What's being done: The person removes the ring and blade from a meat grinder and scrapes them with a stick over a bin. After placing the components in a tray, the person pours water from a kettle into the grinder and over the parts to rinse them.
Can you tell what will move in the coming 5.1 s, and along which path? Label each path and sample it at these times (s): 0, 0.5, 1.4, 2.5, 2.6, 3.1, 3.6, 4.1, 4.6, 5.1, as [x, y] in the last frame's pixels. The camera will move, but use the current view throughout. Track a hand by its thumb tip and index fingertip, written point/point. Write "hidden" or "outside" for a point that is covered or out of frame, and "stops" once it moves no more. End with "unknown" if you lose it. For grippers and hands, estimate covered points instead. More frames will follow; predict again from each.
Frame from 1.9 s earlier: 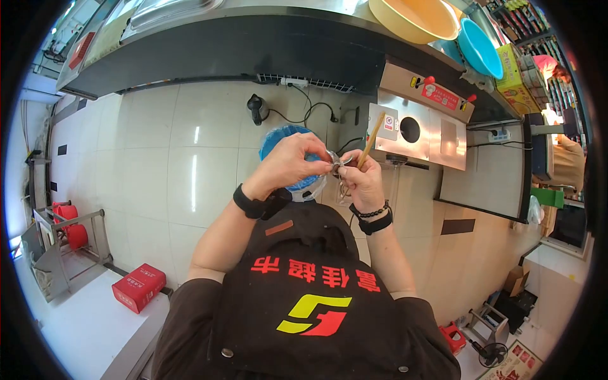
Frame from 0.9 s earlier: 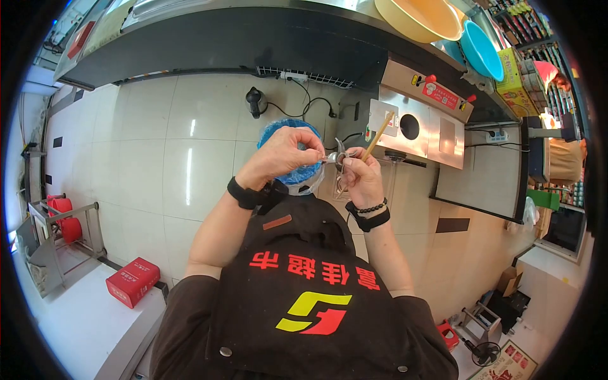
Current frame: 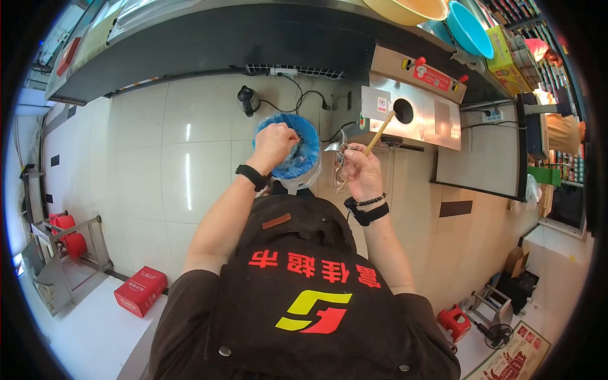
wooden stick: [375, 139] [369, 132] [354, 123] [336, 116] [338, 116] [334, 115] [335, 113] [327, 111] [328, 110] [325, 119]
metal cross-shaped grinder blade: [340, 149] [334, 144] [322, 138] [312, 135] [312, 134] [308, 130] [304, 127] [300, 124] [293, 119] [283, 117]
left hand: [294, 141]/[294, 139] [291, 133]/[294, 127] [296, 129]/[299, 125] [305, 139]/[299, 137] [304, 139]/[300, 137] [302, 133]/[298, 132] [300, 127]/[298, 130] [297, 125]/[295, 127] [295, 120]/[293, 123] [278, 115]/[278, 120]
right hand: [350, 152]/[352, 148] [342, 148]/[345, 143] [329, 139]/[332, 136] [317, 135]/[320, 133] [316, 135]/[319, 132] [313, 134]/[314, 133] [314, 135]/[317, 135] [307, 131]/[309, 132] [305, 131]/[308, 131] [302, 139]/[304, 139]

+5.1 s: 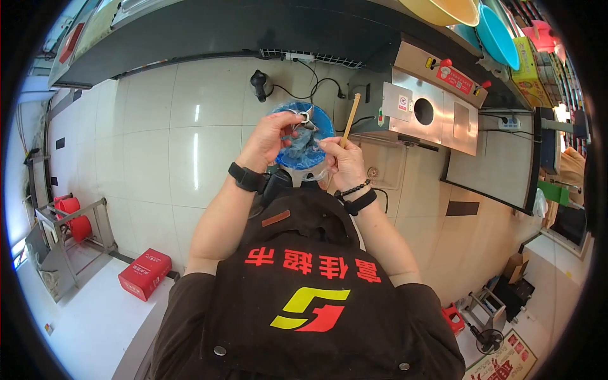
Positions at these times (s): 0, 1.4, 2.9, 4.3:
wooden stick: [350, 123] [327, 115] [333, 118] [346, 114]
metal cross-shaped grinder blade: [305, 118] [295, 112] [309, 129] [312, 129]
left hand: [300, 116]/[299, 121] [288, 114]/[290, 116] [302, 139]/[309, 132] [305, 134]/[304, 127]
right hand: [324, 143]/[326, 142] [311, 136]/[313, 135] [321, 131]/[321, 136] [321, 136]/[319, 127]

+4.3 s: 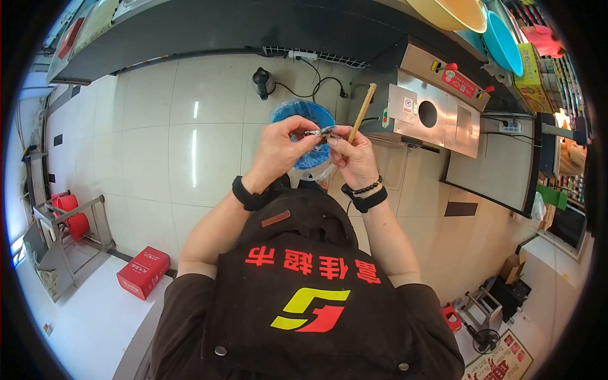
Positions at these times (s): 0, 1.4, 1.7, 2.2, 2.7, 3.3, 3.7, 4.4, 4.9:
wooden stick: [359, 119] [353, 122] [355, 122] [356, 120] [356, 122] [374, 134] [374, 138] [359, 141] [404, 197]
metal cross-shaped grinder blade: [324, 133] [325, 133] [326, 134] [327, 133] [328, 134] [351, 133] [355, 138] [351, 152] [356, 158]
left hand: [318, 138]/[316, 130] [314, 141]/[313, 137] [316, 136]/[316, 133] [320, 135]/[319, 131] [319, 136]/[318, 134] [310, 130]/[305, 129] [302, 131]/[308, 129] [340, 154]/[349, 145] [353, 159]/[347, 154]
right hand: [333, 140]/[331, 130] [328, 139]/[330, 134] [332, 137]/[332, 132] [330, 137]/[331, 132] [330, 138]/[331, 133] [360, 138]/[356, 136] [365, 143]/[360, 144] [357, 153]/[345, 157] [400, 196]/[394, 191]

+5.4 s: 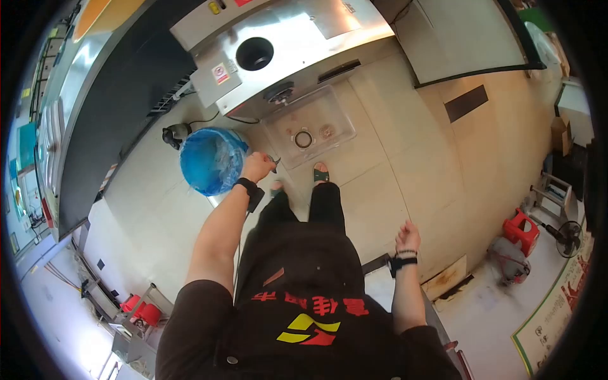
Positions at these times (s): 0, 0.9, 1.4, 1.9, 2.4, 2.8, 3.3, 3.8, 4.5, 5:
wooden stick: [407, 213] [388, 294] [384, 281] [384, 263] [384, 257] [389, 239] [371, 166] [293, 75] [259, 65] [257, 65]
metal cross-shaped grinder blade: [275, 164] [314, 137] [319, 127] stops
pink meat scraps: hidden [297, 116] [295, 114] [284, 121] [284, 126] [296, 120] [210, 165] hidden hidden hidden
left hand: [273, 166]/[268, 164] [314, 133]/[310, 131] [304, 121]/[301, 113] [289, 129]/[290, 123] [291, 129]/[289, 127] [304, 123]/[300, 120] [213, 165]/[205, 161] [255, 143]/[257, 143] [287, 103]/[286, 105] [284, 101]/[287, 101]
right hand: [408, 222]/[407, 220] [378, 295]/[376, 297] [375, 285]/[373, 287] [376, 267]/[375, 268] [376, 263]/[376, 262] [380, 246]/[381, 243] [370, 184]/[371, 177] [318, 83]/[311, 76] [265, 59]/[269, 58] [260, 58]/[261, 59]

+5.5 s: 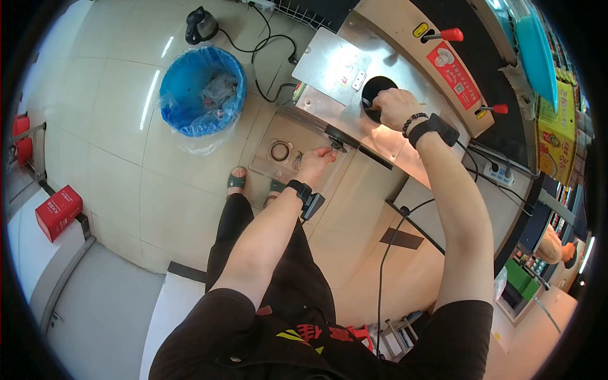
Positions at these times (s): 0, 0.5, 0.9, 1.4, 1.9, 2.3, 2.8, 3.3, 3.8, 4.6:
wooden stick: [372, 108] [398, 106] [423, 166] [398, 186] [375, 201] [384, 210] [375, 206] [351, 220] [338, 258] [331, 254]
metal spiral grinder auger: [337, 144] [337, 144] [337, 144] [337, 144] [337, 144] [339, 145] [334, 152] [312, 172] [287, 163] [317, 158]
left hand: [337, 152]/[335, 151] [318, 140]/[318, 134] [326, 136]/[326, 130] [229, 110]/[229, 105] [336, 153]/[326, 146] [346, 144]/[342, 142] [333, 164]/[331, 163] [298, 186]/[298, 187] [280, 161]/[271, 160] [316, 165]/[313, 168]
right hand: [385, 111]/[378, 108] [416, 130]/[414, 116] [422, 190]/[426, 179] [397, 212]/[402, 202] [373, 223]/[376, 214] [380, 231]/[384, 222] [373, 229]/[376, 220] [348, 240]/[352, 231] [330, 272]/[334, 268] [326, 262]/[327, 260]

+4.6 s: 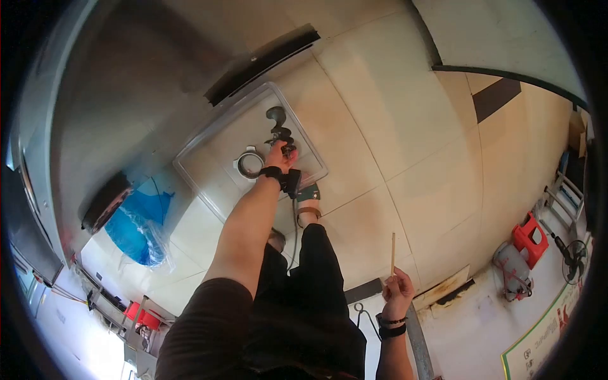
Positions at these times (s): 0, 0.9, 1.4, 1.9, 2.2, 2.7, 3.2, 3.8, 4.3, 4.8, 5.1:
wooden stick: [393, 255] [334, 260] [136, 250] [132, 228] [149, 223] [153, 227] [151, 220] [164, 224] [134, 238] [128, 250] [133, 237]
left hand: [285, 141]/[288, 146] [253, 165]/[257, 160] [164, 195]/[171, 182] [141, 184]/[134, 180] [137, 185]/[128, 184] [139, 185]/[128, 193] [133, 189]/[128, 184] [129, 188]/[132, 179] [135, 199]/[141, 193] [113, 217]/[118, 210] [113, 216]/[121, 211]
right hand: [391, 277]/[393, 269] [336, 272]/[336, 252] [179, 290]/[151, 271] [171, 266]/[141, 251] [186, 260]/[162, 241] [188, 265]/[168, 245] [184, 259]/[166, 233] [203, 272]/[182, 245] [162, 275]/[148, 250] [152, 278]/[137, 255] [156, 261]/[143, 244]

